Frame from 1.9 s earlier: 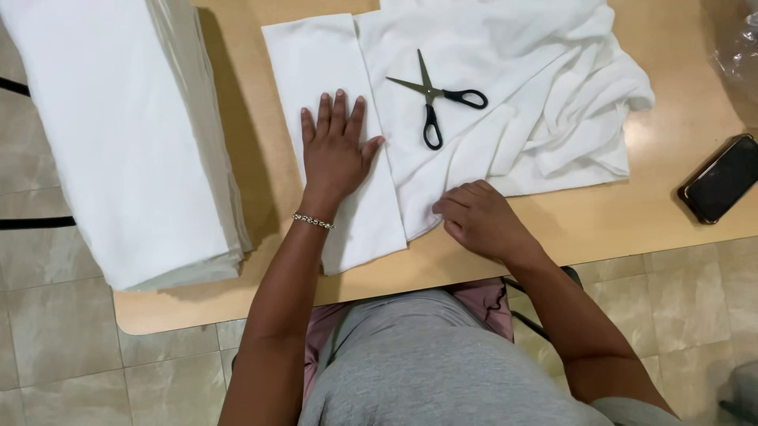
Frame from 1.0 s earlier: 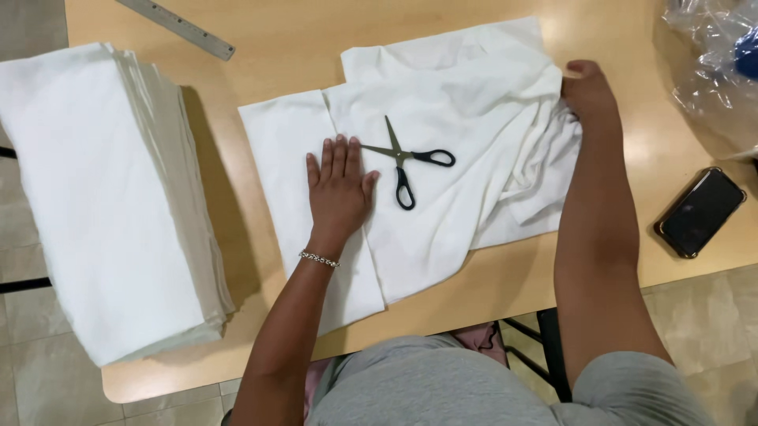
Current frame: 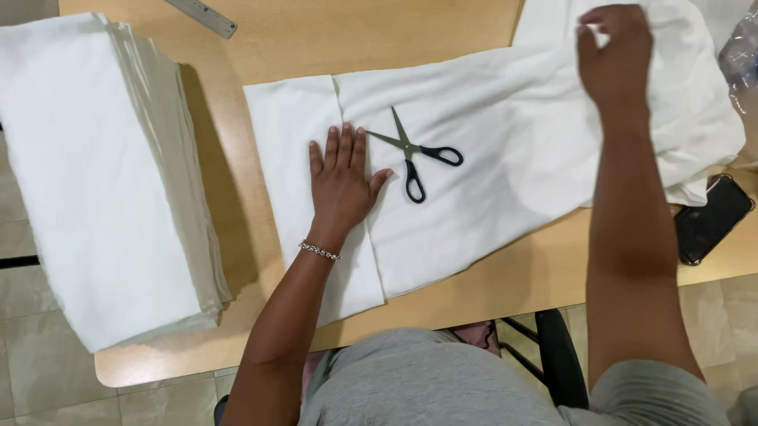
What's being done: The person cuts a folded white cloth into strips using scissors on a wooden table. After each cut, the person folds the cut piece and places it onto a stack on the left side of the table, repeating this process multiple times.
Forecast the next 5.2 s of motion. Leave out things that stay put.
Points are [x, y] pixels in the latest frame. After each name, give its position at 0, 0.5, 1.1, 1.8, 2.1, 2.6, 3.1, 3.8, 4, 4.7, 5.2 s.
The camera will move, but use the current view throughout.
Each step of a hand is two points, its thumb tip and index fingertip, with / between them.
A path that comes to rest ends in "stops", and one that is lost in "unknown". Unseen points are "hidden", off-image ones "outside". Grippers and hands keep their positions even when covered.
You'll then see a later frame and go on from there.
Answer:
black-handled scissors: [407, 148] [407, 148] [407, 148] [407, 148] [408, 148] [454, 131] [467, 132] [437, 162] [401, 203] [345, 304] [415, 346]
large white cloth: [539, 142] [547, 129] [537, 125] [546, 134] [541, 145] [543, 162] [492, 196] stops
left hand: [391, 171]/[359, 129] [338, 100]/[324, 74] [341, 96]/[329, 67] [353, 100]/[334, 71] [360, 147]/[345, 118] [463, 322]/[468, 258] [396, 296]/[385, 263] [289, 315]/[284, 308] [332, 306]/[305, 275] [342, 280]/[361, 282] [379, 313]/[374, 299]
right hand: [585, 31]/[586, 18] [432, 86]/[445, 74] [407, 77]/[406, 56] [438, 66]/[449, 42] [429, 154]/[420, 136] [455, 141]/[462, 144] [463, 135]/[458, 123] [434, 162]/[426, 149] [405, 205]/[394, 188] [375, 336]/[371, 302] [409, 364]/[408, 370]

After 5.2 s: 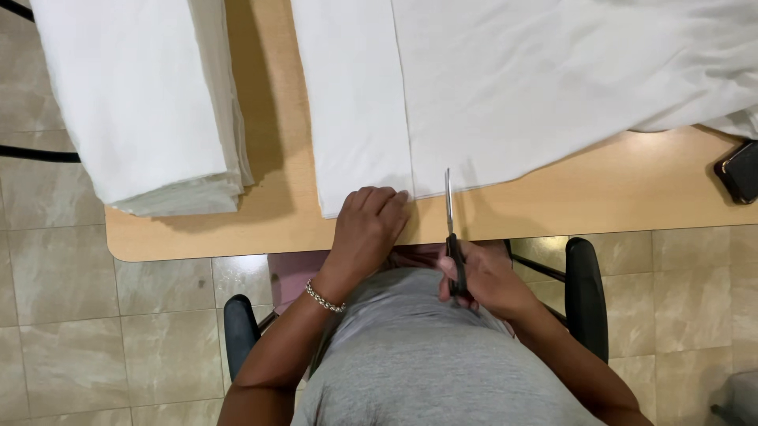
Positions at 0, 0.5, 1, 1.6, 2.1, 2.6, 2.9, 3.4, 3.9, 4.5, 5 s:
black-handled scissors: [451, 234] [431, 235] [425, 224] [424, 227] [423, 218] [424, 218] [426, 216] [423, 210] [424, 202] [425, 196] [424, 185]
left hand: [410, 208]/[406, 193] [403, 198]/[402, 188] [412, 193]/[411, 190] [413, 194]/[411, 191] [414, 196]/[410, 192] [399, 224]/[410, 208] [404, 181]/[410, 197] [400, 184]/[410, 191] [400, 181]/[410, 193] [402, 190]/[411, 197] [403, 189]/[417, 201]
right hand: [440, 257]/[436, 268] [427, 258]/[423, 269] [414, 245]/[417, 259] [410, 249]/[418, 268] [409, 235]/[419, 260] [408, 237]/[418, 270] [410, 236]/[417, 268] [408, 229]/[417, 260] [410, 219]/[418, 247] [408, 210]/[422, 242] [409, 196]/[420, 228]

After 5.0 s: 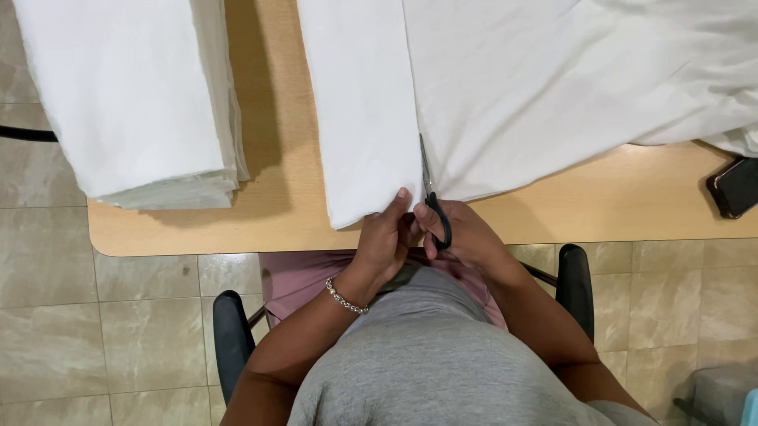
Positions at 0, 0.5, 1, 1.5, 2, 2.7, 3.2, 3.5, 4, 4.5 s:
black-handled scissors: [429, 187] [429, 180] [428, 168] [428, 158] [428, 146] [427, 122] [425, 108] [424, 108] [423, 96] [421, 80]
left hand: [406, 189]/[419, 202] [409, 189]/[420, 198] [408, 185]/[420, 192] [412, 181]/[425, 188] [409, 186]/[423, 188] [406, 186]/[416, 185] [407, 185]/[419, 193] stops
right hand: [413, 198]/[422, 231] [414, 187]/[423, 220] [413, 175]/[423, 207] [413, 163]/[422, 194] [412, 151]/[421, 184] [418, 122]/[420, 163] [413, 110]/[420, 151] [408, 110]/[421, 148] [405, 98]/[420, 137] [403, 81]/[419, 122]

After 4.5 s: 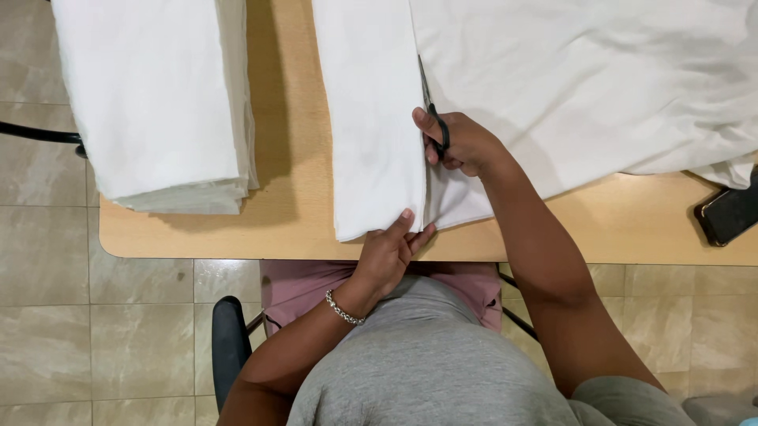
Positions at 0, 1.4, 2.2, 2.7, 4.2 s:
black-handled scissors: [429, 104] [423, 61] [424, 42] [423, 37] outside
left hand: [411, 207]/[420, 212] [410, 210]/[418, 220] [425, 228]/[425, 252] [448, 234]/[456, 185] [447, 235]/[456, 184]
right hand: [413, 104]/[425, 142] [402, 61]/[418, 103] [405, 41]/[423, 90] [398, 36]/[414, 83] outside/[412, 46]

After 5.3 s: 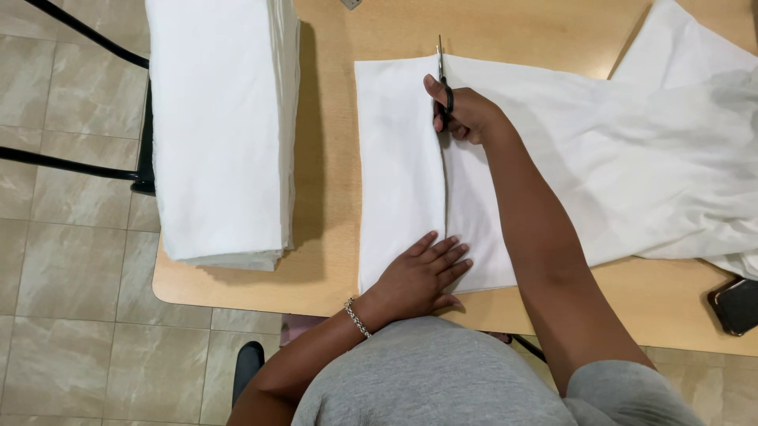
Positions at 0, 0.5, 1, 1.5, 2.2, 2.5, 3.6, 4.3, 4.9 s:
black-handled scissors: [442, 78] [540, 99] [581, 179] [566, 184] stops
folded white cloth strip: [402, 175] [402, 175] [402, 175] [400, 194] [217, 100] [223, 116] [526, 185] [428, 184] [413, 179]
folded white cloth strip: hidden hidden hidden [401, 196] [216, 104] [223, 120] stops
left hand: [463, 306]/[471, 260] [463, 306]/[471, 260] [432, 263]/[423, 233] [395, 280]/[349, 236] [201, 236]/[184, 200] [199, 221]/[165, 204] [498, 280]/[496, 265] [413, 262]/[414, 251] [391, 263]/[392, 253]
right hand: [424, 74]/[438, 116] [491, 145]/[527, 114] [575, 166]/[602, 151] [395, 78]/[390, 74] outside outside [537, 35]/[538, 31] [426, 70]/[432, 69] [408, 56]/[408, 59]

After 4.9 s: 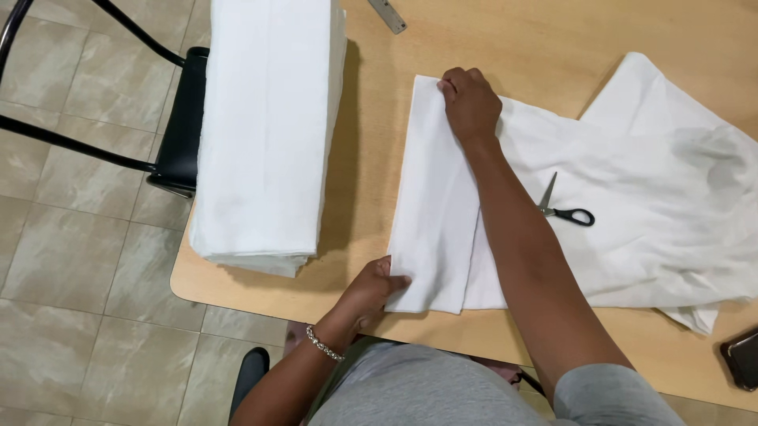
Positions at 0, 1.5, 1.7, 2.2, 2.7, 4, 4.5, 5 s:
black-handled scissors: [544, 212] [544, 212] [544, 212] [544, 212] [544, 212] [538, 208] [563, 236] [470, 311]
large white cloth: [598, 207] [598, 207] [598, 207] [598, 207] [603, 210] [614, 226] stops
left hand: [412, 280]/[414, 271] [403, 299]/[404, 286] [443, 206]/[447, 194] [498, 130]/[489, 92] [500, 113]/[504, 95] [478, 276]/[480, 232] [490, 325]/[482, 281] [492, 335]/[487, 293]
right hand: [447, 81]/[446, 84] [461, 314]/[461, 308] [473, 278]/[473, 273] [425, 277]/[422, 231] [429, 272]/[428, 228] [565, 231]/[569, 208] [555, 251]/[564, 238] [473, 336]/[465, 310]

